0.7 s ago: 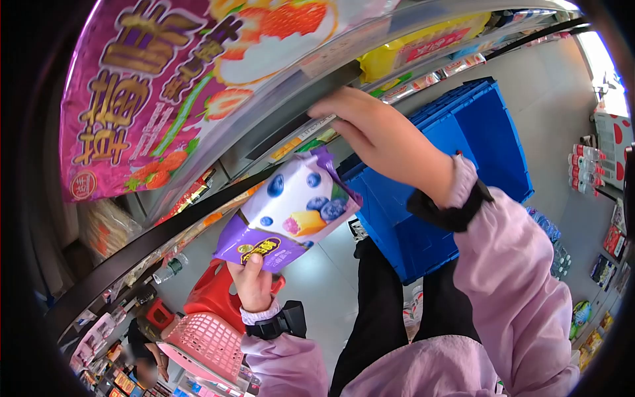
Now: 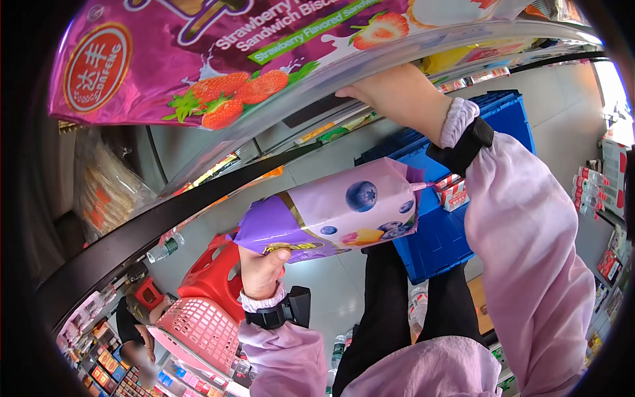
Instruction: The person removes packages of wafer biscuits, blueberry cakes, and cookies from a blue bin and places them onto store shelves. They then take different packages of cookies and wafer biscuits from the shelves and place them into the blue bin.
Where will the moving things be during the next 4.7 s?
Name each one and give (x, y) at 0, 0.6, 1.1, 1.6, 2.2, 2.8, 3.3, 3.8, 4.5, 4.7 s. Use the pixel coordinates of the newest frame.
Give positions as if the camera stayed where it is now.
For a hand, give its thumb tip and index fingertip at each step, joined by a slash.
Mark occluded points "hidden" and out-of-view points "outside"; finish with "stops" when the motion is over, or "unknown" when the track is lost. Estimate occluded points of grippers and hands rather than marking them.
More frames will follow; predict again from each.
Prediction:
purple blueberry cake package: (327, 211) (330, 198) (332, 134) (343, 88) (338, 85) (331, 84) stops
red and white wafer biscuit pack: (455, 197) (455, 197) (455, 197) (455, 197) (455, 197) (455, 197) (455, 197) (493, 173) (515, 180) (513, 190)
left hand: (283, 255)/(271, 218) (290, 241)/(277, 202) (300, 177)/(278, 149) (290, 102)/(269, 87) (301, 124)/(278, 103) (461, 234)/(462, 225) (450, 205)/(444, 202) (455, 201)/(448, 193) (455, 205)/(440, 192) (452, 212)/(437, 198)
right hand: (344, 94)/(343, 79) (329, 69)/(325, 58) (443, 129)/(431, 99) (417, 99)/(421, 54) (425, 124)/(430, 74) (487, 233)/(484, 225) (490, 181)/(489, 179) (482, 183)/(481, 176) (509, 187)/(508, 179) (508, 197)/(506, 186)

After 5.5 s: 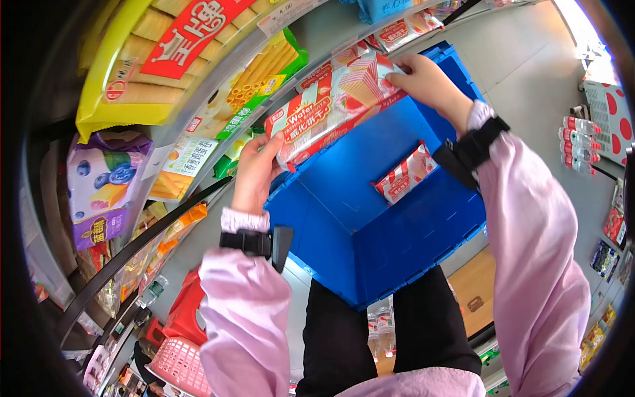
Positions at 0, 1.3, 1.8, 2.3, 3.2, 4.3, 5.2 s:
red and white wafer biscuit pack: (332, 107) (339, 64) stops
red and white wafer biscuit pack: (406, 173) (406, 173) (404, 172) (407, 183) (477, 306) (486, 21) (421, 19)
left hand: (278, 134)/(282, 139) (282, 144)/(280, 125) (388, 195)/(382, 194) (386, 207)/(379, 200) (426, 331)/(411, 312) (458, 23)/(448, 26) (406, 31)/(391, 23)
right hand: (389, 79)/(391, 65) (406, 64)/(400, 52) (429, 164)/(435, 152) (436, 173)/(441, 165) (520, 288)/(522, 279) (518, 24)/(511, 28) (446, 9)/(441, 7)

